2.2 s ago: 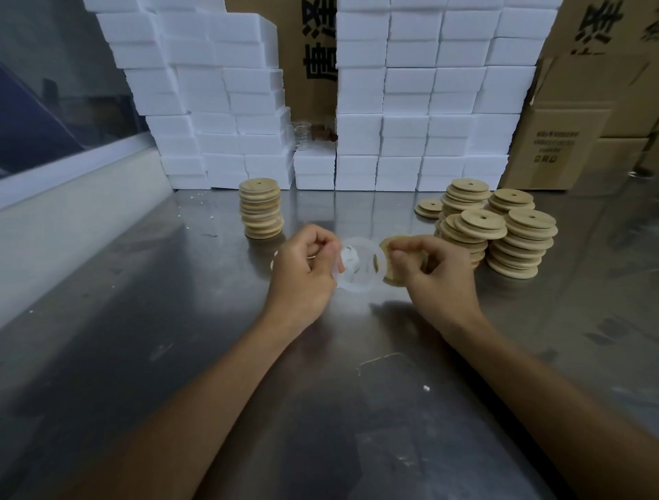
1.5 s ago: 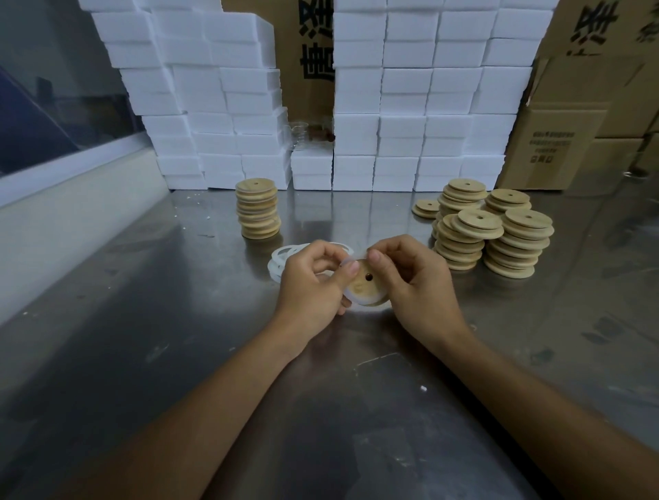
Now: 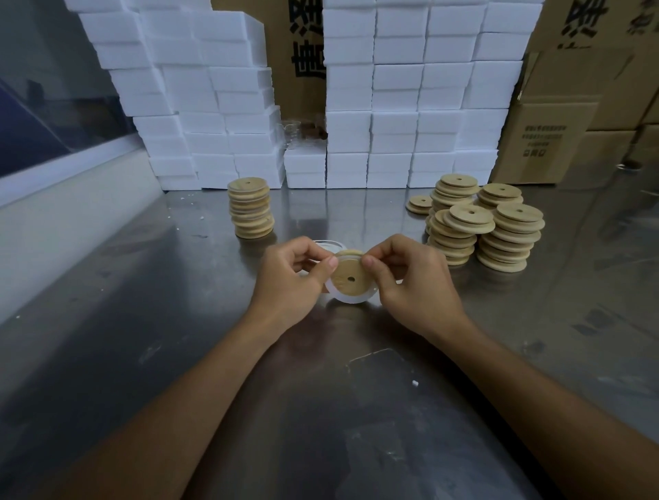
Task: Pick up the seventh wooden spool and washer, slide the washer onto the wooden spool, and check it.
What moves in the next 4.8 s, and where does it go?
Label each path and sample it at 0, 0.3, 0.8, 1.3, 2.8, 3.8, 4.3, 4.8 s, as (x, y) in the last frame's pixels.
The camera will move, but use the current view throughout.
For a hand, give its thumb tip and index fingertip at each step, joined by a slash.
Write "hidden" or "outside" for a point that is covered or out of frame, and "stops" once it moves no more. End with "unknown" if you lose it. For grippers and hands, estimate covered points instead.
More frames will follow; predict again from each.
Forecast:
round wooden spool: (351, 275) (347, 274) (341, 276) (343, 253) (344, 262) (348, 269) (341, 260) (348, 277)
translucent white ring washer: (351, 279) (347, 279) (341, 280) (343, 255) (344, 264) (348, 271) (341, 261) (349, 278)
left hand: (332, 260)/(332, 260) (327, 263)/(326, 268) (347, 275)/(344, 266) (344, 251)/(343, 249) (352, 268)/(348, 257) (357, 275)/(353, 256) (352, 266)/(348, 255) (361, 279)/(359, 263)
right hand: (366, 260)/(367, 262) (365, 262)/(365, 263) (361, 265)/(359, 264) (370, 252)/(370, 259) (368, 249)/(366, 254) (366, 244)/(369, 258) (369, 255)/(368, 265) (368, 257)/(360, 253)

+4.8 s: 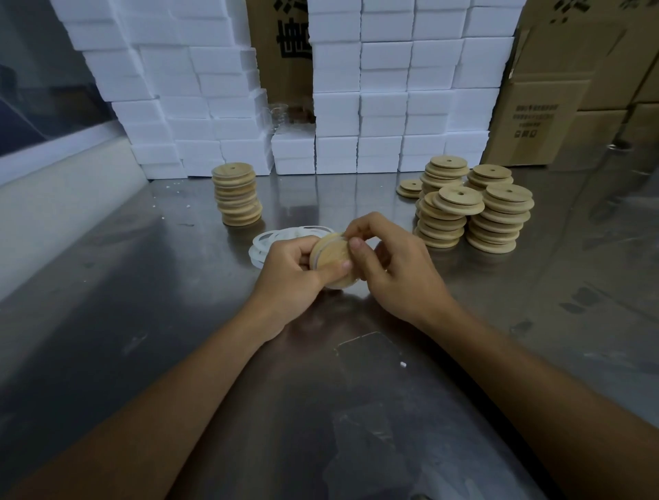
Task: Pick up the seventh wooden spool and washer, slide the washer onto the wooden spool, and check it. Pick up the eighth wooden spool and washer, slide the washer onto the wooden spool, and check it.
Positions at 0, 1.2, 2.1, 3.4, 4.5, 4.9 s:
round wooden spool: (336, 261) (338, 260) (345, 237) (352, 245) (235, 234) (233, 236)
translucent white ring washer: (337, 262) (342, 262) (346, 240) (352, 245) (236, 238) (234, 238)
left hand: (349, 263)/(347, 247) (352, 260)/(349, 253) (341, 242)/(323, 261) (323, 252)/(326, 257) (223, 236)/(231, 231) (253, 235)/(256, 229)
right hand: (355, 240)/(347, 236) (349, 246)/(343, 238) (355, 230)/(358, 223) (349, 242)/(358, 219) (368, 232)/(366, 234) (434, 235)/(449, 187)

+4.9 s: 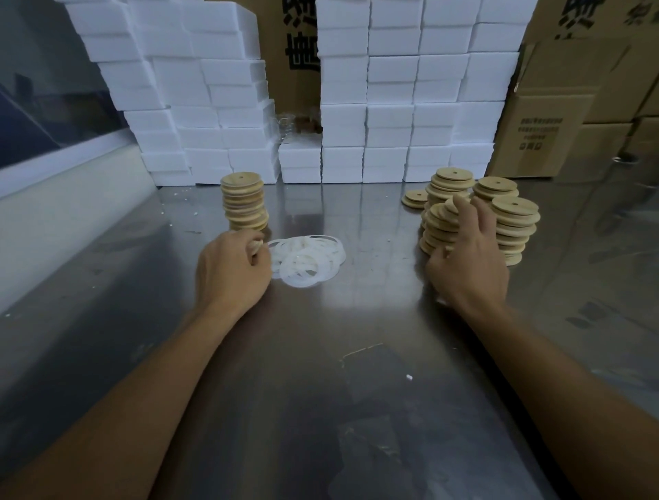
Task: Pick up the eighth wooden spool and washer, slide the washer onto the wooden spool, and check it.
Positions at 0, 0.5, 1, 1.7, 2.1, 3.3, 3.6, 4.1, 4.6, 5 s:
round wooden spool: (463, 209) (443, 216) (398, 243) (366, 260) (360, 271) (348, 269) (346, 269) (344, 269) (340, 268) (333, 273)
translucent white ring washer: hidden hidden (309, 269) (359, 268) (360, 268) (349, 269) (347, 269) (344, 274) (340, 274) (333, 279)
left hand: (260, 244)/(263, 238) (309, 262)/(308, 270) (304, 268)/(308, 271) (334, 257)/(341, 261) (345, 256)/(339, 264) (330, 247)/(333, 256) (324, 248)/(327, 257) (322, 252)/(317, 260) (317, 261)/(313, 277) (336, 268)/(336, 257)
right hand: (440, 246)/(455, 199) (437, 227)/(441, 209) (391, 240)/(397, 226) (366, 235)/(361, 255) (365, 241)/(363, 257) (363, 250)/(362, 255) (363, 253)/(363, 255) (362, 259)/(364, 263) (362, 260)/(363, 260) (350, 264)/(348, 260)

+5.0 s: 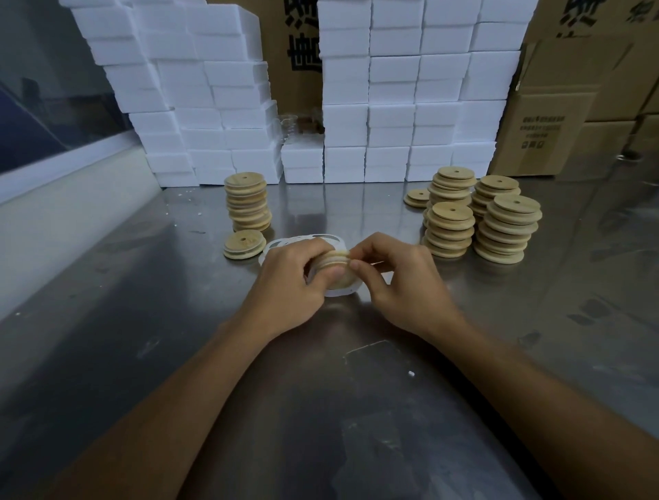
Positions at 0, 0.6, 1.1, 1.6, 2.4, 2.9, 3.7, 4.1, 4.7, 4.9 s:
round wooden spool: (336, 271) (344, 258) (346, 247) (352, 260) (354, 256) (357, 277) (353, 271) (348, 263) (347, 263) (344, 260)
translucent white ring washer: (336, 277) (344, 262) (346, 248) (352, 263) (354, 260) (358, 278) (354, 273) (348, 264) (347, 265) (344, 261)
left hand: (339, 267)/(338, 256) (342, 253)/(345, 239) (341, 236)/(340, 213) (347, 254)/(339, 231) (350, 256)/(346, 247) (368, 282)/(362, 270) (362, 275)/(357, 260) (358, 267)/(352, 254) (358, 266)/(353, 251) (354, 263)/(348, 249)
right hand: (353, 262)/(351, 259) (368, 251)/(368, 254) (371, 237)/(371, 243) (375, 248)/(372, 250) (378, 241)/(378, 249) (366, 249)/(361, 251) (367, 243)/(371, 252) (372, 247)/(373, 260) (369, 244)/(369, 254) (369, 243)/(368, 254)

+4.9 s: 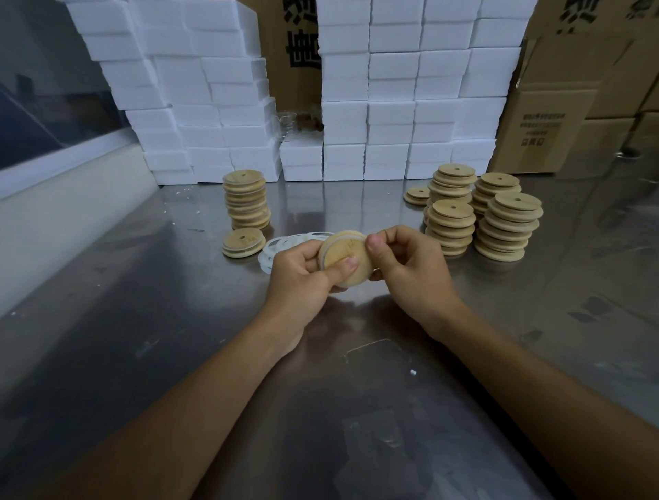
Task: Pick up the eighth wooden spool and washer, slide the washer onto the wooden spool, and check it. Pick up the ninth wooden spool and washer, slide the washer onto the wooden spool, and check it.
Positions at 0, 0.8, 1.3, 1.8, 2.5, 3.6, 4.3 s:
round wooden spool: (345, 258) (348, 243) (351, 232) (250, 221) (243, 237) stops
round wooden spool: (452, 210) (452, 210) (452, 210) (452, 210) (452, 210) (438, 215) (365, 264)
translucent white ring washer: (345, 259) (348, 245) (351, 234) (250, 224) (243, 240) stops
translucent white ring washer: hidden hidden hidden hidden hidden (316, 262) (354, 264)
left hand: (355, 261)/(349, 247) (349, 243)/(337, 257) (324, 247)/(340, 268) (245, 235)/(255, 244) (229, 230)/(242, 248) (303, 242)/(306, 252) (338, 241)/(340, 255)
right hand: (370, 240)/(368, 251) (371, 244)/(377, 246) (368, 238)/(376, 243) (347, 262)/(354, 270) (350, 257)/(357, 265) (418, 227)/(422, 221) (366, 245)/(367, 256)

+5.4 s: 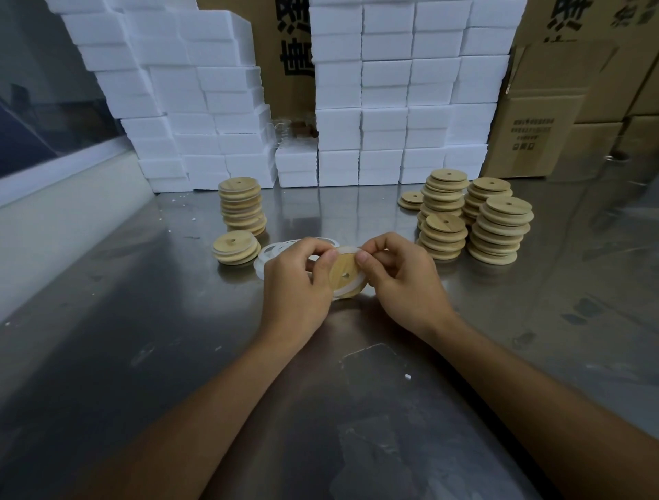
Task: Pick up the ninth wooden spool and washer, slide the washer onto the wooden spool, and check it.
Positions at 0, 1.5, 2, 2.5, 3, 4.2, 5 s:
left hand: (331, 247)/(337, 250) (322, 258)/(318, 267) (318, 257)/(320, 264) (341, 266)/(337, 262) (360, 274)/(338, 282) (353, 259)/(339, 282) (360, 266)/(359, 274)
right hand: (359, 254)/(360, 258) (359, 266)/(361, 270) (367, 275)/(370, 279) (362, 276)/(363, 275) (365, 253)/(360, 254) (365, 250)/(361, 259) (358, 242)/(354, 256)

